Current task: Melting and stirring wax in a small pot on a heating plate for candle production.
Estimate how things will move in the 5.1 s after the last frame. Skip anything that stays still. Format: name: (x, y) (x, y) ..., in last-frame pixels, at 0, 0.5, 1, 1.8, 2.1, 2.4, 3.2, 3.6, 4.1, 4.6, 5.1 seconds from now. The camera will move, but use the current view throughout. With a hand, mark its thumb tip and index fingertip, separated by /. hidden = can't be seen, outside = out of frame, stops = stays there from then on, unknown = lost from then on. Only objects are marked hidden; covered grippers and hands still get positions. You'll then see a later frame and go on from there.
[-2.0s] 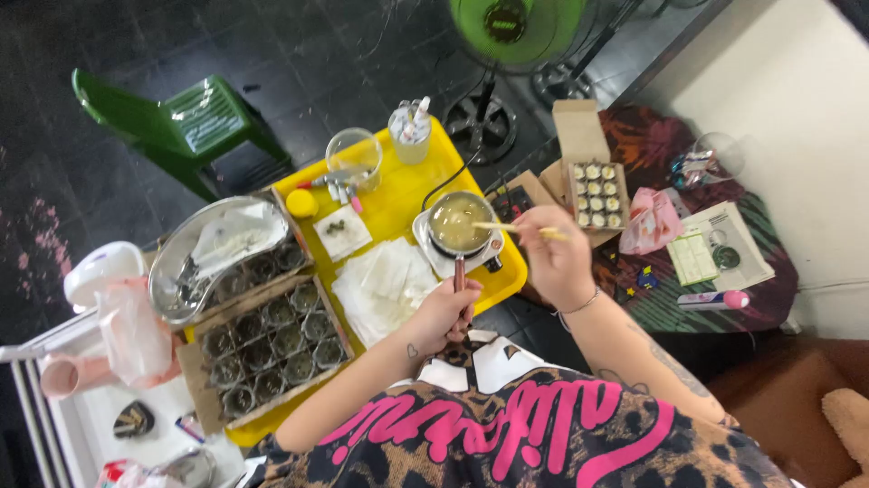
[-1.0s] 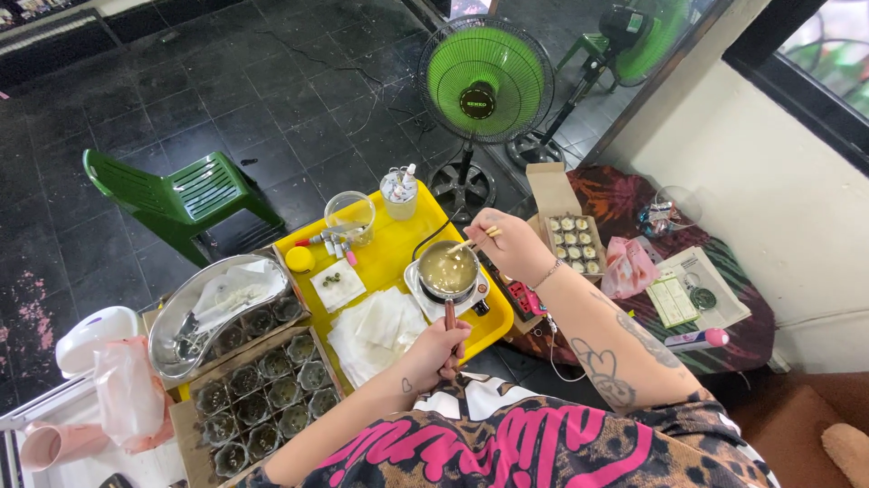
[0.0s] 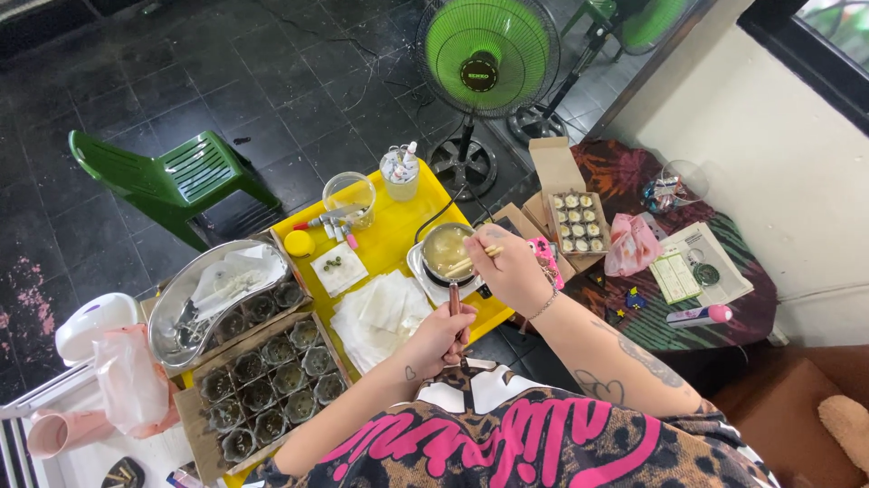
pair of wooden chopsticks: (472, 260) (464, 234) (466, 223) (468, 257) (451, 239) (454, 223) (467, 239) (446, 251) (446, 231) (466, 234) (450, 251)
right hand: (468, 244)/(476, 260) (462, 228)/(468, 232) (460, 217)/(468, 221) (451, 255)/(458, 260) (440, 226)/(436, 225) (441, 217)/(436, 204) (457, 238)/(448, 223) (428, 244)/(419, 236) (438, 230)/(425, 213) (457, 234)/(442, 221) (439, 251)/(438, 250)

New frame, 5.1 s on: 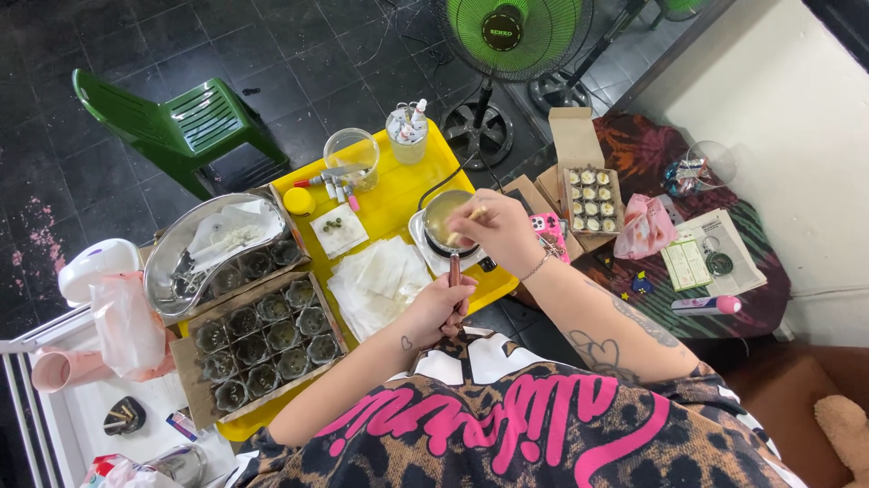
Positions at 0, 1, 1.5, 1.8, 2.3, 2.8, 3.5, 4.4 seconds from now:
pair of wooden chopsticks: (464, 225) (496, 205) (488, 227) (468, 235) (454, 208) (481, 209) (451, 223) (467, 220)
right hand: (453, 224)/(453, 223) (497, 200)/(487, 193) (483, 224)/(470, 215) (464, 234)/(450, 225) (451, 208)/(439, 197) (476, 205)/(463, 198) (443, 221)/(431, 210) (462, 223)/(450, 214)

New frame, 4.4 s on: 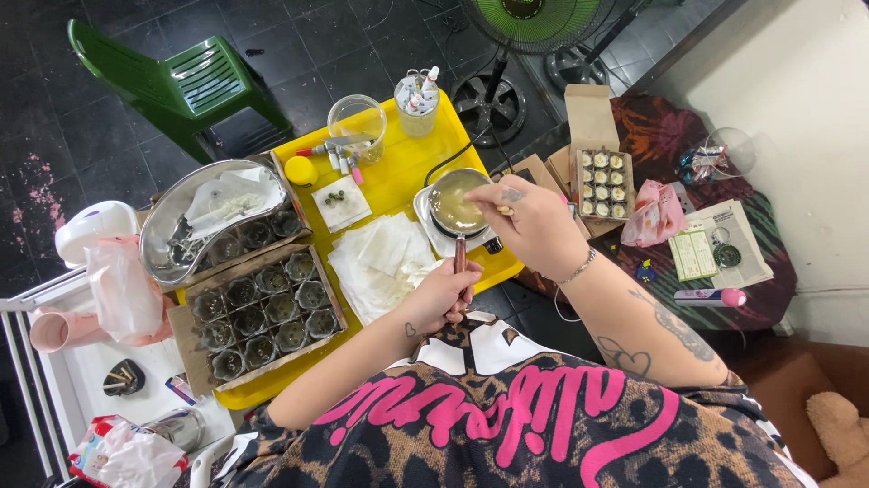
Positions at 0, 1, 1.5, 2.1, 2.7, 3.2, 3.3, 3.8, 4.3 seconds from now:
pair of wooden chopsticks: (489, 205) (527, 199) (520, 199) (522, 208) (510, 209) (487, 223) (478, 216) (481, 182) (477, 165)
right hand: (483, 208)/(472, 197) (535, 198)/(529, 189) (524, 197)/(518, 191) (528, 210)/(520, 201) (500, 216)/(490, 200) (477, 226)/(463, 214) (469, 219)/(458, 209) (479, 173)/(472, 165) (468, 161)/(462, 152)

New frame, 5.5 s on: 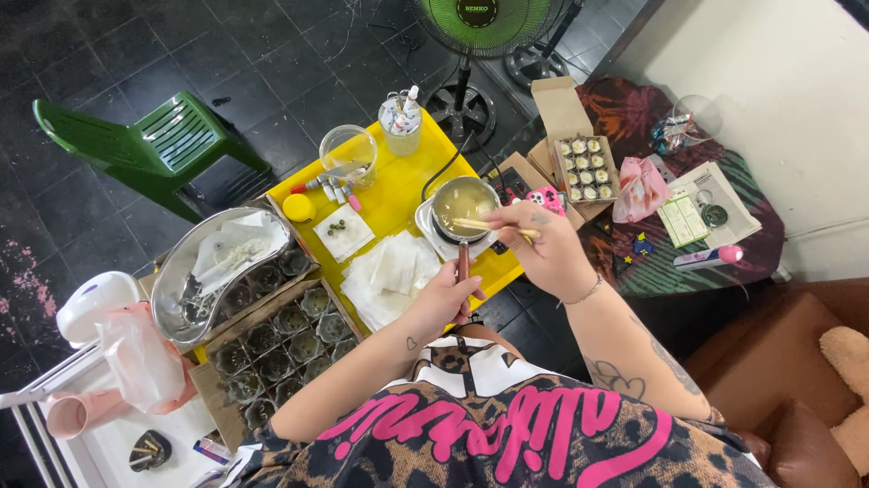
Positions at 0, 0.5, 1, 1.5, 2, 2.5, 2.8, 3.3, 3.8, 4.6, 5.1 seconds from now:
pair of wooden chopsticks: (494, 228) (492, 191) (512, 215) (520, 207) (500, 212) (491, 191) (502, 213) (507, 221) (473, 202) (515, 226) (512, 214)
left hand: (476, 278)/(475, 263) (482, 283)/(482, 265) (482, 283)/(485, 275) (481, 289)/(479, 273) (483, 292)/(481, 275) (487, 293)/(484, 274) (484, 291)/(482, 274) (485, 292)/(485, 274) (481, 291)/(481, 273) stops
right hand: (501, 230)/(489, 219) (485, 195)/(478, 184) (503, 218)/(497, 211) (529, 198)/(514, 194) (511, 214)/(497, 209) (484, 196)/(474, 192) (495, 219)/(487, 214) (501, 217)/(492, 217) (475, 203)/(471, 203) (508, 233)/(507, 228) (519, 211)/(518, 213)

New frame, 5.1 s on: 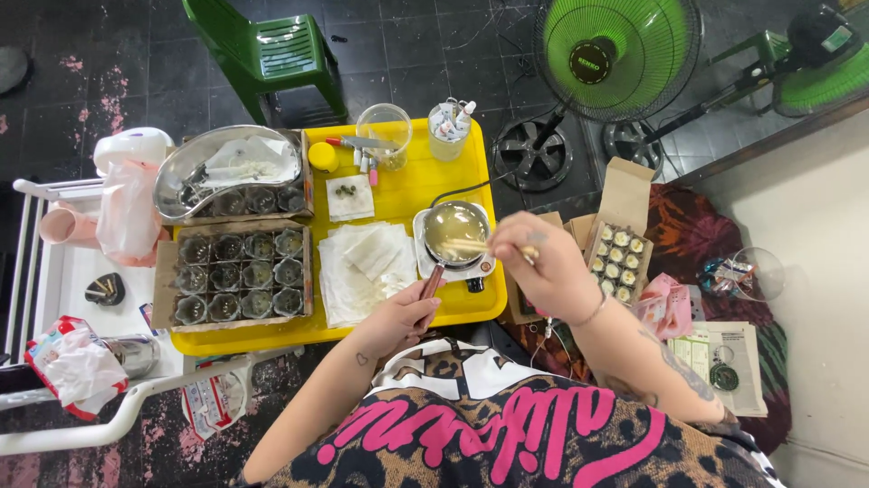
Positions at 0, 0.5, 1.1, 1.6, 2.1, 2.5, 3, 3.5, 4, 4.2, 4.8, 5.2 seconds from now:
pair of wooden chopsticks: (489, 248) (470, 214) (481, 246) (452, 245) (471, 238) (475, 255) (490, 257) (485, 251) (474, 264) (474, 257) (476, 241) (481, 231)
right hand: (497, 249)/(496, 250) (465, 217)/(469, 216) (484, 250)/(486, 249) (456, 250)/(459, 250) (487, 237)/(483, 246) (476, 260)/(480, 264) (497, 266)/(500, 269) (489, 248)/(490, 257) (478, 268)/(483, 273) (477, 258)/(479, 263) (480, 242)/(483, 247) (493, 221)/(488, 232)

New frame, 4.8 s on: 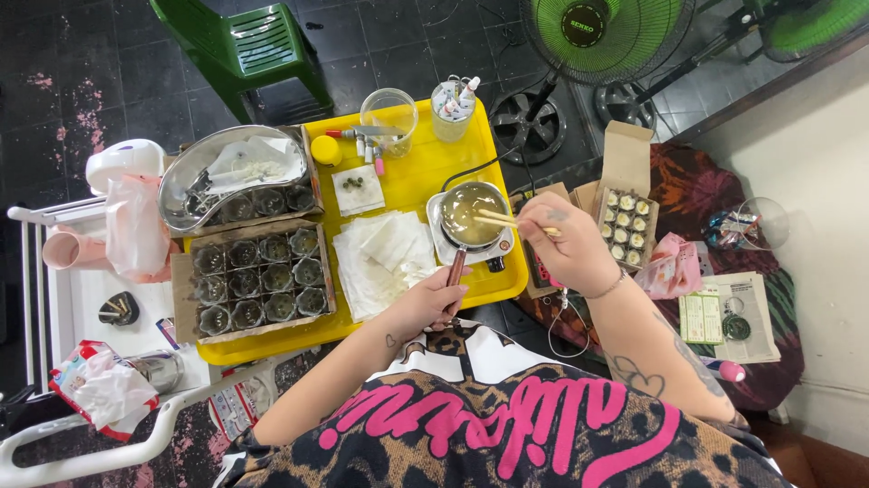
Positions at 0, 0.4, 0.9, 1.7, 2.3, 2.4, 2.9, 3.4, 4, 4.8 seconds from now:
pair of wooden chopsticks: (517, 224) (518, 213) (503, 239) (479, 214) (517, 196) (521, 206) (484, 231) (488, 182) (496, 229) (486, 194)
right hand: (523, 224)/(525, 229) (531, 201)/(526, 212) (503, 241)/(504, 244) (478, 225)/(484, 222) (518, 188)/(522, 196) (522, 197)/(527, 207) (479, 228)/(484, 230) (484, 176)/(488, 179) (490, 225)/(494, 231) (487, 189)/(491, 195)

